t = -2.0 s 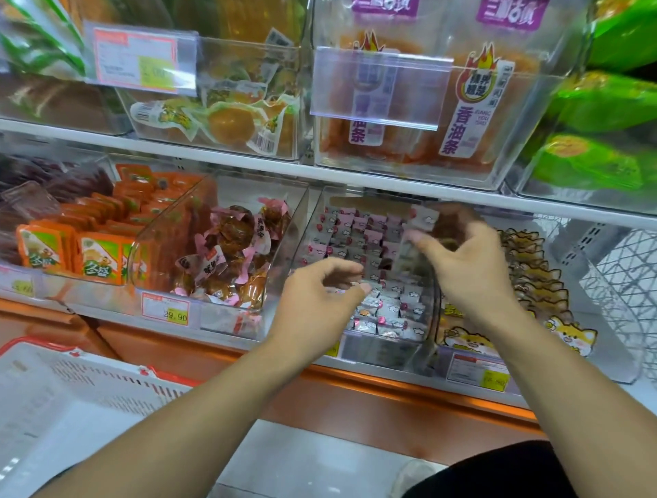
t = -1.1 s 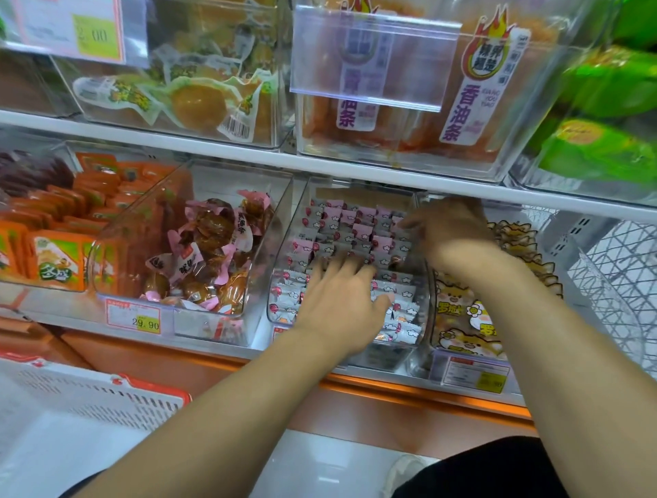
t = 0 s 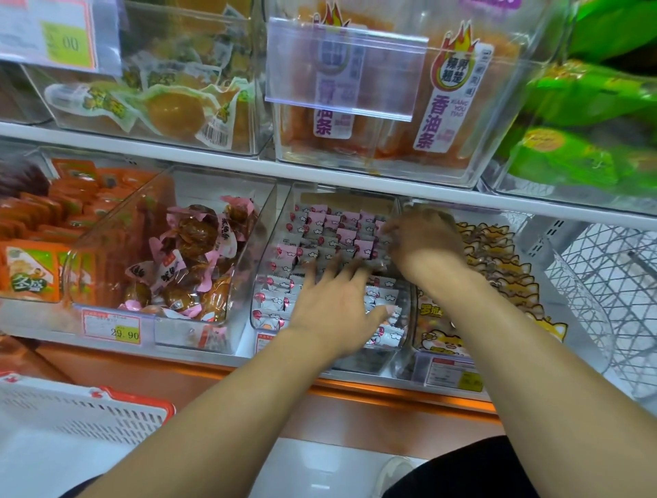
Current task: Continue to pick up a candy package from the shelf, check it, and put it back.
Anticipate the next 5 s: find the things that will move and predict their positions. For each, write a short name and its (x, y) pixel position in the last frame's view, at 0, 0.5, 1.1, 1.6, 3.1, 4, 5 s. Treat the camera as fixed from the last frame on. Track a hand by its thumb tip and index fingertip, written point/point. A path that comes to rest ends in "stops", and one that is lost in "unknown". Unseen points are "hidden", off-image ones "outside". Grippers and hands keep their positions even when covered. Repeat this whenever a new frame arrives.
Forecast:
grey candy packet: hidden (384, 257) (343, 273) (304, 301) (393, 245) hidden hidden
left hand: (392, 301)/(371, 263) (392, 304)/(366, 272) (327, 287)/(322, 273) (287, 332)/(274, 284) (361, 303)/(357, 275) (379, 300)/(359, 276) (268, 304)/(268, 300)
right hand: (392, 241)/(381, 233) (389, 251)/(390, 241) (385, 262)/(378, 266) (336, 302)/(341, 288) (392, 257)/(385, 230) (391, 243)/(391, 235) (363, 270)/(366, 273)

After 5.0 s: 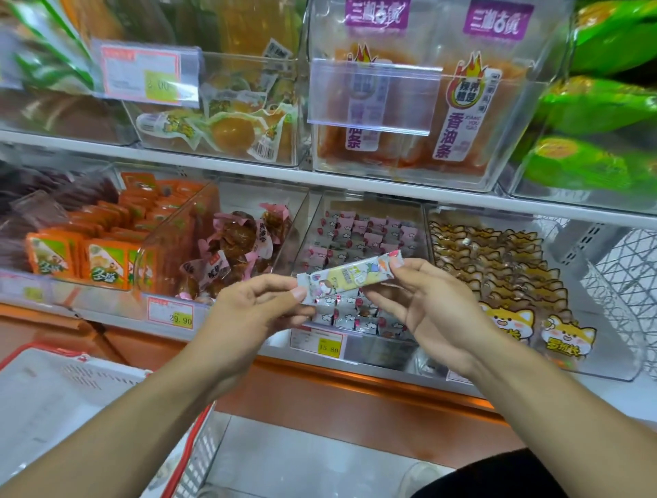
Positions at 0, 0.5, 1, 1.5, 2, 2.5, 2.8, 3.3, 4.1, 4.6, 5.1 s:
grey candy packet: (349, 276) (341, 299) (331, 292) (331, 288) (334, 288) (412, 249) hidden hidden hidden hidden hidden
pink candy packet: (389, 250) (389, 250) (389, 250) (389, 250) (389, 250) (389, 250) (389, 250) (389, 242) (321, 294) (328, 294) (330, 301)
left hand: (303, 294)/(303, 291) (309, 295)/(316, 291) (317, 304)/(305, 281) (303, 292)/(302, 284) (315, 307)/(302, 279) (374, 309)/(369, 279) (396, 311)/(381, 279) (387, 304)/(373, 273) (314, 320)/(317, 309) (309, 303)/(317, 299) (316, 324)/(302, 281)
right hand: (387, 267)/(390, 270) (343, 315)/(354, 279) (350, 278)/(338, 279) (347, 303)/(347, 274) (358, 286)/(354, 271) (412, 253)/(409, 231) (414, 242)/(409, 229) (406, 233)/(398, 230) (370, 268)/(359, 275) (343, 300)/(336, 280) (352, 297)/(346, 287)

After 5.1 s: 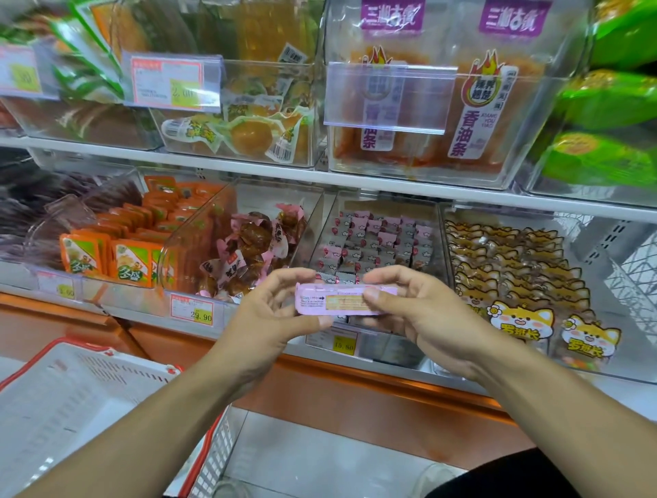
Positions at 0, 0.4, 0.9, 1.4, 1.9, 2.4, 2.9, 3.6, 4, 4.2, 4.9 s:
pink candy packet: (346, 299) (342, 298) (409, 235) (401, 247) (399, 259) hidden hidden (403, 262) (405, 264) (405, 264) hidden
left hand: (332, 320)/(319, 279) (328, 312)/(318, 289) (350, 295)/(342, 275) (391, 314)/(380, 285) (391, 310)/(376, 281) (389, 312)/(375, 283) (393, 314)/(377, 284) (404, 300)/(389, 272) (419, 304)/(391, 273) (416, 308)/(391, 277) (413, 310)/(388, 273)
right hand: (367, 295)/(362, 285) (362, 306)/(363, 264) (415, 237)/(429, 220) (398, 252)/(398, 236) (417, 256)/(407, 245) (384, 259)/(382, 255) (398, 248)/(389, 245) (434, 258)/(402, 247) (430, 258)/(402, 256) (429, 246)/(404, 233) (405, 252)/(395, 253)

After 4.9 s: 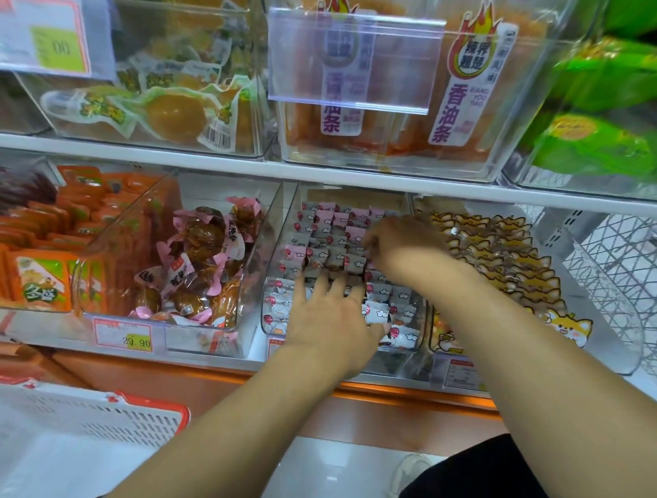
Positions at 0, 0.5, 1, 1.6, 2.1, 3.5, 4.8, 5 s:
grey candy packet: hidden hidden (361, 256) (330, 257) (293, 295) (375, 224) hidden hidden
grey candy packet: hidden hidden hidden hidden hidden hidden (329, 236) (309, 267)
left hand: (388, 315)/(358, 274) (385, 316)/(359, 274) (383, 315)/(359, 276) (294, 266)/(285, 258) (260, 304)/(263, 281) (314, 309)/(308, 289) (298, 270)/(280, 246) (263, 278)/(268, 276)
right hand: (376, 248)/(364, 249) (367, 250)/(365, 251) (369, 247)/(363, 250) (378, 258)/(373, 258) (326, 287)/(330, 276) (384, 222)/(390, 201) (366, 209)/(364, 211) (355, 261)/(346, 258)

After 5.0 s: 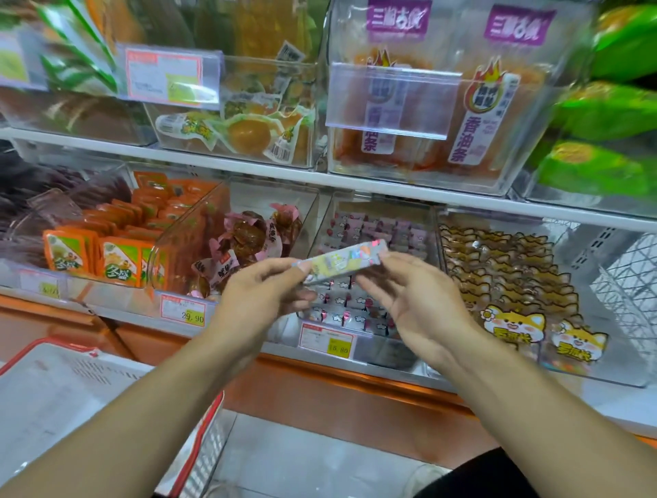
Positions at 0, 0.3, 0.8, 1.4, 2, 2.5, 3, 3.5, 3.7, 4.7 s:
grey candy packet: (342, 262) (324, 285) (333, 290) (332, 287) (377, 241) hidden hidden hidden hidden hidden
grey candy packet: hidden hidden hidden hidden hidden hidden (357, 228) (325, 277) (326, 277) (321, 283)
left hand: (303, 268)/(306, 268) (297, 287)/(294, 275) (301, 281)/(312, 283) (316, 313)/(310, 264) (373, 317)/(355, 271) (377, 319)/(357, 273) (338, 265)/(324, 237) (311, 293)/(296, 268) (314, 287)/(299, 266) (307, 290)/(299, 275)
right hand: (382, 259)/(374, 257) (357, 267)/(345, 278) (352, 314)/(355, 277) (358, 287)/(353, 279) (368, 244)/(375, 226) (351, 251)/(347, 252) (391, 215)/(390, 217) (358, 265)/(347, 272) (355, 274)/(352, 269) (338, 303)/(343, 268)

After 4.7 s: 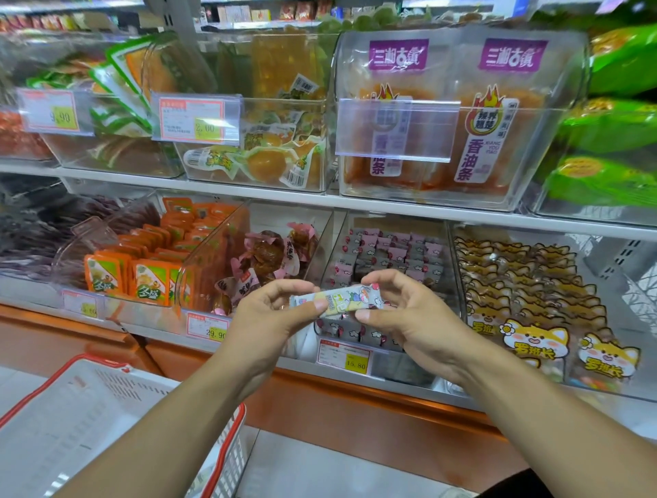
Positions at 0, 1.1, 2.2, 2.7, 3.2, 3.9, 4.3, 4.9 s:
grey candy packet: (337, 300) (361, 276) hidden hidden hidden hidden hidden hidden
pink candy packet: (397, 254) hidden (338, 276) (349, 303) (337, 296) (349, 290) (362, 248) (352, 261)
left hand: (323, 307)/(315, 292) (394, 339)/(368, 289) (309, 282)/(309, 277) (321, 297)/(317, 286) (319, 309)/(307, 281) (333, 305)/(321, 289) (368, 320)/(360, 277) (388, 336)/(363, 285)
right hand: (354, 319)/(358, 285) (361, 268)/(355, 267) (377, 276)/(368, 273) (369, 301)/(364, 289) (365, 302)/(363, 281) (371, 289)/(374, 276) (367, 248)/(376, 234) (351, 258)/(340, 261)

